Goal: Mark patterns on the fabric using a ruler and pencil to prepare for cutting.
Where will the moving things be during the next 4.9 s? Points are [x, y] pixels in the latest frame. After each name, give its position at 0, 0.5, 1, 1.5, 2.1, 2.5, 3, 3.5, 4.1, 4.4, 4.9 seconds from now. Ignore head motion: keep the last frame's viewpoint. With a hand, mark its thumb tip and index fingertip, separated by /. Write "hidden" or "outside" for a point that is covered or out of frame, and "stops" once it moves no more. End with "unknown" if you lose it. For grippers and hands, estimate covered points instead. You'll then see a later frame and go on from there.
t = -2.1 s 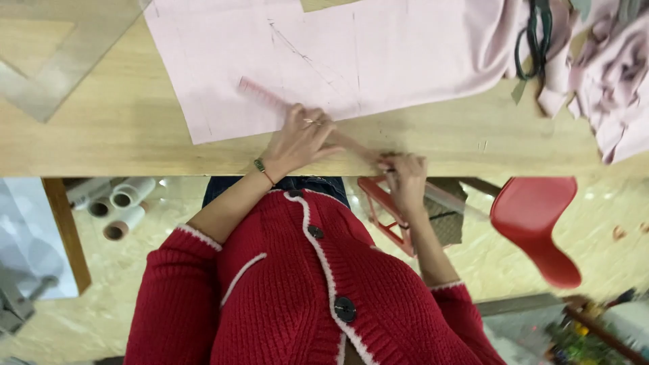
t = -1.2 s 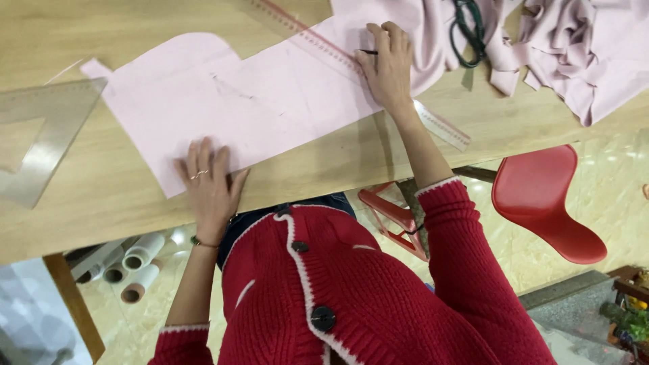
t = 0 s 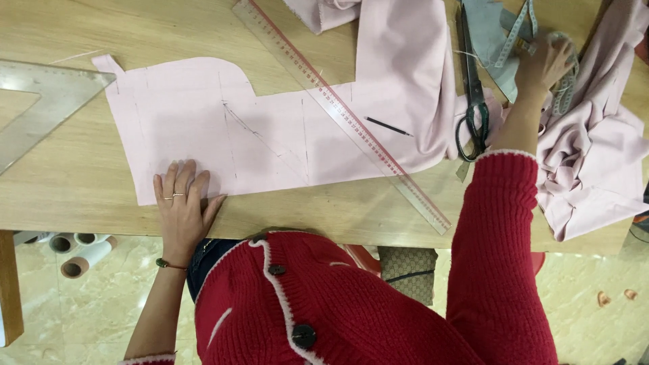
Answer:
pale blue measuring tape: [519, 28] [528, 33] [420, 123] [371, 135] [371, 135] [363, 134] [357, 129] [357, 130] [358, 133] [359, 135] [361, 140]
left hand: [224, 194]/[206, 174] [224, 190]/[206, 172] [278, 174]/[276, 160] [251, 142]/[251, 143] [233, 149]/[228, 126] [237, 149]/[233, 118] [237, 147]/[233, 115] [240, 147]/[235, 115] [239, 147]/[235, 116] [243, 137]/[244, 121] [248, 113]/[245, 126]
right hand: [528, 49]/[552, 31] [499, 31]/[497, 33] [341, 146]/[336, 149] [287, 172]/[286, 172] [236, 126]/[235, 129] [237, 123]/[235, 126] [241, 122]/[237, 122] [240, 125]/[238, 117] [258, 131]/[256, 131] [256, 128]/[252, 129] [283, 147]/[284, 142]

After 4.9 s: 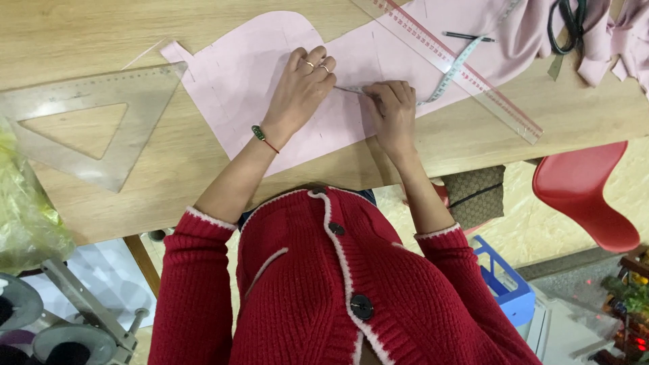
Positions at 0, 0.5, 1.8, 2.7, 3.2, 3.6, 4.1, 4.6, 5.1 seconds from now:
pale blue measuring tape: [459, 63] [453, 67] [452, 76] [452, 77] [450, 79] [440, 96] [432, 104] [430, 104] [435, 100]
left hand: [324, 68]/[324, 84] [327, 72]/[323, 82] [357, 79]/[353, 89] [357, 80]/[352, 92] [369, 88]/[370, 92] [369, 88]/[367, 92] [375, 86]/[370, 90] [378, 83]/[370, 89] [371, 84]/[369, 89]
right hand: [366, 95]/[367, 89] [361, 93]/[364, 92] [385, 107]/[386, 111] [376, 99]/[378, 104] [377, 102]/[379, 106] [393, 128]/[395, 129] [393, 133]/[396, 133] [396, 131]/[396, 135] [398, 131]/[398, 136]

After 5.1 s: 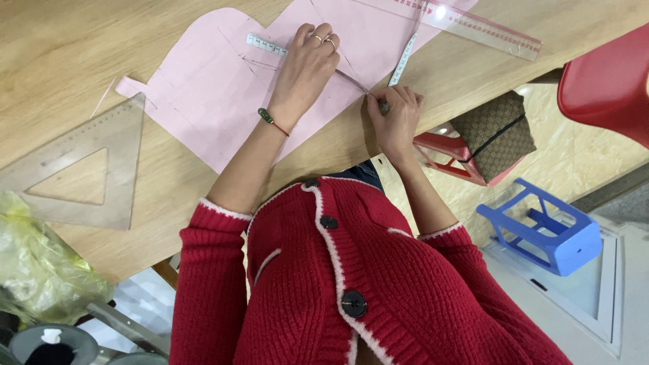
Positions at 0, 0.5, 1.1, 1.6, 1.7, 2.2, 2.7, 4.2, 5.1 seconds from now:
long clear ruler with red stripe: [420, 10] [420, 10] [420, 10] [420, 10] [420, 10] [359, 16] outside [268, 214] [265, 210]
black pencil: outside outside outside outside outside [421, 42] [349, 161] [258, 157] [194, 131]
pale blue measuring tape: [408, 51] outside outside stops
left hand: [328, 56]/[328, 62] [333, 121]/[321, 96] [349, 127]/[335, 104] [346, 133]/[330, 118] [342, 138]/[323, 124] [312, 159]/[287, 153] outside [288, 213]/[270, 210] [286, 212]/[266, 211]
right hand: [372, 96]/[373, 101] outside outside outside outside [398, 50]/[399, 46] [332, 157]/[310, 153] [246, 148]/[242, 153] [188, 127]/[193, 126]

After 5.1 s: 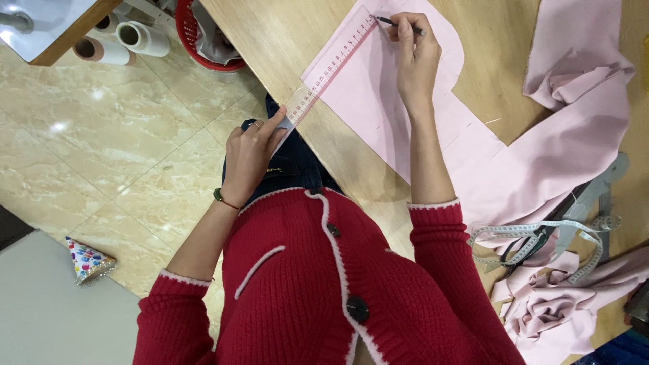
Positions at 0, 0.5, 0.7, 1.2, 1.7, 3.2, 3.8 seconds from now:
long clear ruler with red stripe: [298, 107] [296, 103] [227, 84] [352, 36] [365, 32] [378, 37] [390, 60]
black pencil: [400, 25] [465, 63] [468, 86] [473, 124] [476, 125] hidden hidden
left hand: [282, 131]/[282, 107] [281, 121]/[274, 90] [283, 34]/[275, 1] [333, 23]/[337, 29] [345, 57]/[360, 30] [354, 71]/[366, 33] [376, 50]/[375, 1]
right hand: [405, 19]/[393, 23] [464, 55]/[443, 61] [404, 119]/[382, 109] [456, 111]/[464, 100] [446, 113]/[469, 102] [441, 111]/[476, 105] [439, 170]/[448, 182]

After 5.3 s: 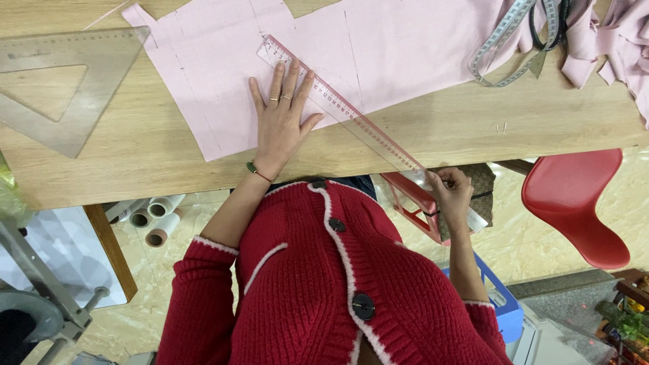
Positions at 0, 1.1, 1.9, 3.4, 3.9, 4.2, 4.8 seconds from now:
long clear ruler with red stripe: [363, 130] [368, 136] [354, 125] [300, 103] [300, 103] hidden hidden
black pencil: [446, 184] [379, 104] [388, 101] hidden hidden hidden hidden
left hand: [326, 112]/[312, 72] [324, 112]/[305, 70] [328, 115]/[310, 71] [235, 305]/[215, 302] outside outside outside
right hand: [426, 174]/[432, 177] [409, 89]/[374, 89] [369, 107]/[388, 77] [182, 210]/[176, 213] outside [93, 176]/[70, 165] [100, 332]/[106, 322]

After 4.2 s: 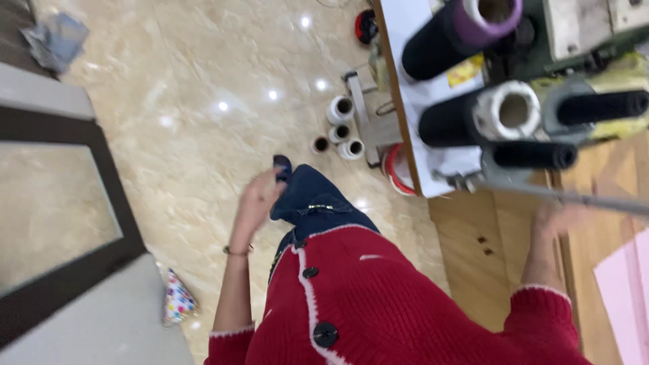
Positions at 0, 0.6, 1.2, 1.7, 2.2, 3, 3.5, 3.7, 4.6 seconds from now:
left hand: [283, 184]/[282, 169] [175, 218]/[183, 222] [5, 239]/[4, 221] [106, 269]/[114, 263] outside outside unknown
right hand: [575, 192]/[593, 186] [384, 161]/[385, 162] [388, 202]/[393, 195] [318, 23]/outside unknown

